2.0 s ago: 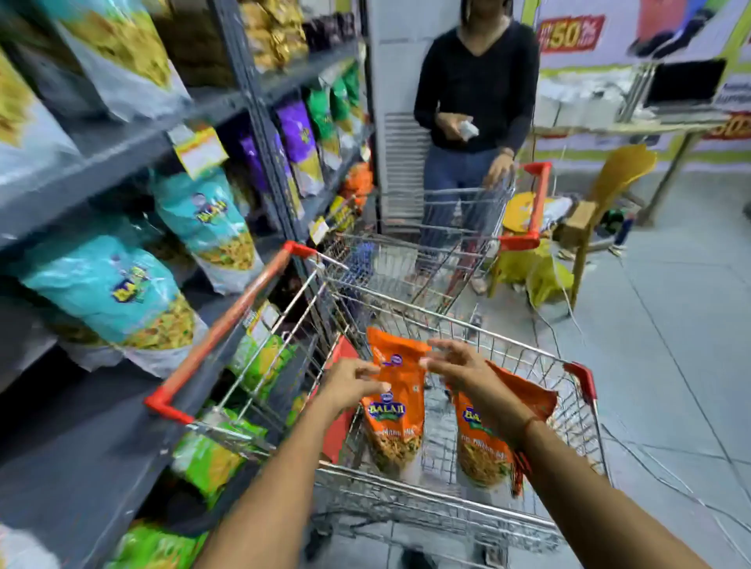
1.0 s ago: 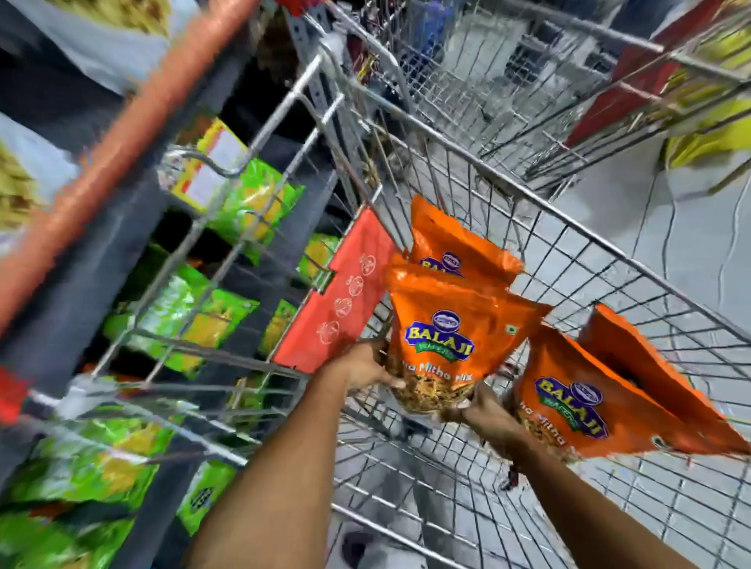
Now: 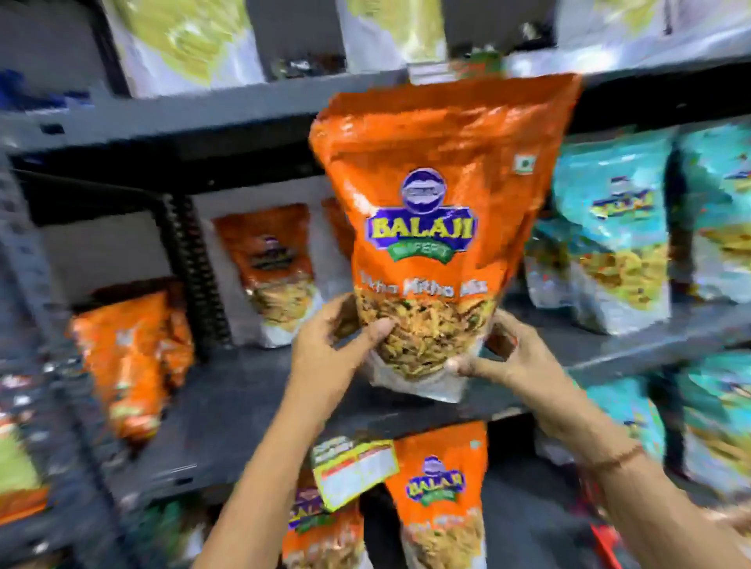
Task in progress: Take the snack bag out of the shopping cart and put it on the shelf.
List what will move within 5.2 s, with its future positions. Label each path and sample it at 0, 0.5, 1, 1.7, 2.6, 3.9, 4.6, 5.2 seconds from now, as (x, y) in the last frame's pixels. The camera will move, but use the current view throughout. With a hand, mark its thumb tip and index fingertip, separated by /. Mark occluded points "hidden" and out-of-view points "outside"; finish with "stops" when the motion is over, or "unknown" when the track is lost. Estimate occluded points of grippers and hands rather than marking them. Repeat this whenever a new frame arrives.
orange Balaji snack bag: (432, 241) (251, 283) (257, 289) stops
orange Balaji snack bag: outside outside outside outside outside outside (617, 166) (412, 253)
left hand: (393, 327)/(385, 300) (238, 325)/(233, 313) (246, 323)/(241, 318) (327, 296)/(304, 273) outside outside (539, 277)/(522, 246) (405, 295)/(392, 284)
right hand: (448, 374)/(450, 328) (287, 354)/(283, 320) (283, 345)/(285, 315) (353, 292)/(380, 263) outside outside (581, 323)/(605, 263) (432, 313)/(430, 288)

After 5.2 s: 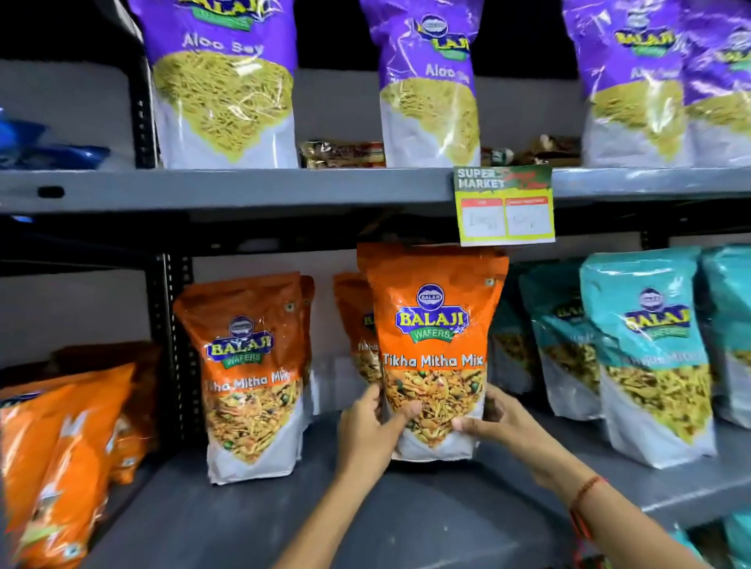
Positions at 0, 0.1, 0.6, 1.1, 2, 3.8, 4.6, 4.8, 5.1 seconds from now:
orange Balaji snack bag: (432, 350) (426, 348) (410, 356) (431, 357) stops
orange Balaji snack bag: hidden hidden hidden hidden hidden outside (366, 377) (355, 384) (352, 386)
left hand: (427, 404)/(410, 386) (422, 396)/(406, 386) (410, 394)/(389, 396) (414, 378)/(379, 354) unknown
right hand: (454, 427)/(450, 391) (447, 416)/(443, 385) (432, 414)/(427, 388) (456, 382)/(483, 351) unknown

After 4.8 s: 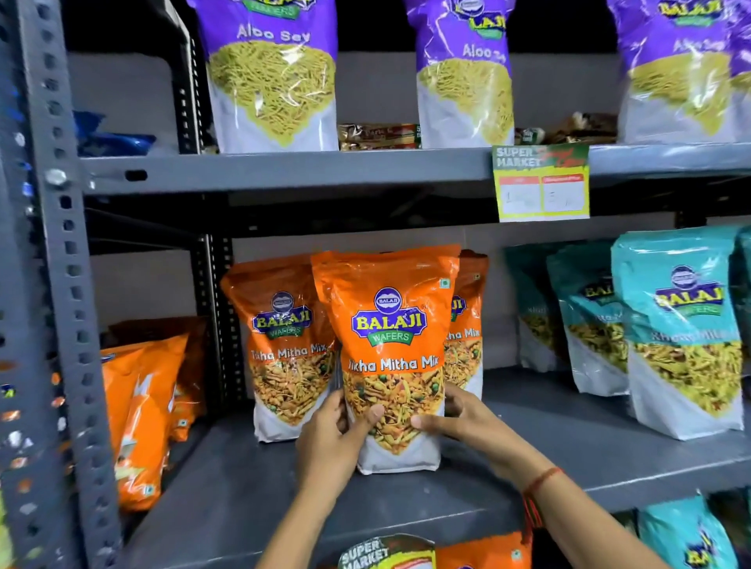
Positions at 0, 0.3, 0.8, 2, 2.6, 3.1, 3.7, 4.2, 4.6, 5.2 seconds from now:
orange Balaji snack bag: hidden hidden hidden hidden hidden outside (610, 327) (572, 336) (577, 334) (592, 337)
left hand: (388, 404)/(369, 392) (383, 406)/(365, 386) (442, 369)/(403, 328) unknown
right hand: (413, 421)/(411, 393) (408, 420)/(409, 391) (480, 376)/(504, 336) unknown

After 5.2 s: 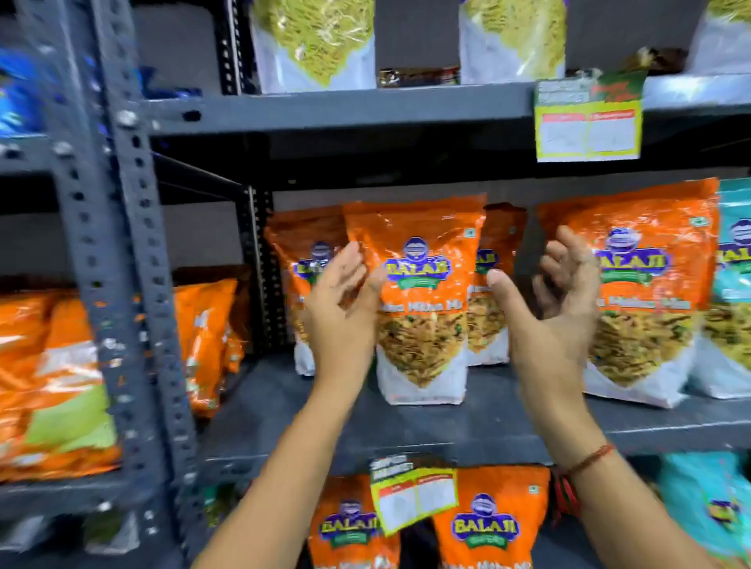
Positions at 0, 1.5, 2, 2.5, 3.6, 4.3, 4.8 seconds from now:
orange Balaji snack bag: (303, 276) (343, 288) (341, 289) (356, 305) stops
orange Balaji snack bag: (418, 299) (418, 299) (418, 299) (418, 299) (342, 302) (325, 310) (316, 312)
left hand: (383, 271)/(356, 243) (323, 340)/(313, 330) (316, 343)/(306, 331) (350, 328)/(340, 310) (333, 394)/(320, 360) (315, 400)/(303, 361) (369, 298)/(334, 254)
right hand: (497, 276)/(553, 237) (314, 350)/(369, 329) (313, 358)/(363, 329) (389, 319)/(430, 283) (347, 408)/(374, 352) (323, 416)/(360, 360) (410, 329)/(460, 288)

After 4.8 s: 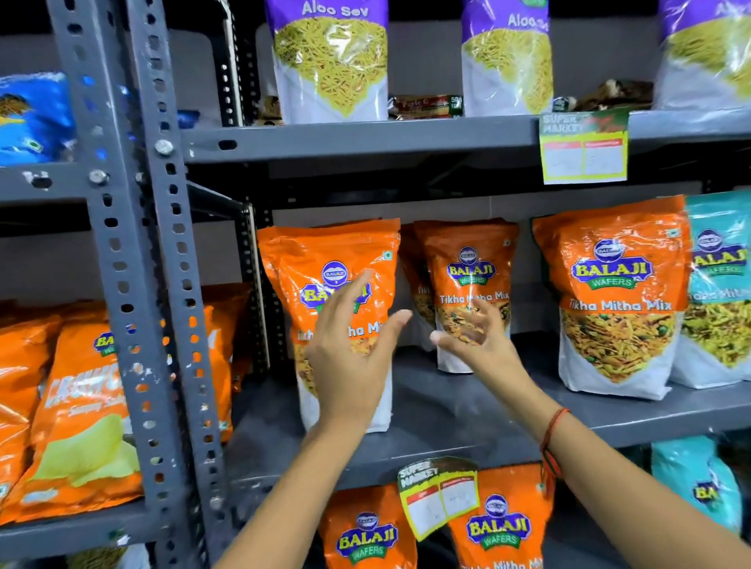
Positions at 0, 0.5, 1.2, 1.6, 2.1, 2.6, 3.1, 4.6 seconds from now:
orange Balaji snack bag: (616, 297) (616, 297) (616, 297) (616, 297) (616, 297) (616, 297) (616, 297) (484, 310)
left hand: (405, 311)/(369, 272) (481, 346)/(429, 330) (470, 357)/(447, 342) (469, 360)/(446, 344) (465, 359)/(442, 343) (460, 337)/(415, 323) (616, 340)/(562, 322) (512, 377)/(460, 357)
right hand: (431, 339)/(469, 299) (482, 363)/(505, 322) (476, 370)/(489, 334) (474, 369)/(490, 336) (473, 368)/(487, 333) (479, 354)/(505, 315) (640, 328)/(689, 306) (517, 391)/(516, 353)

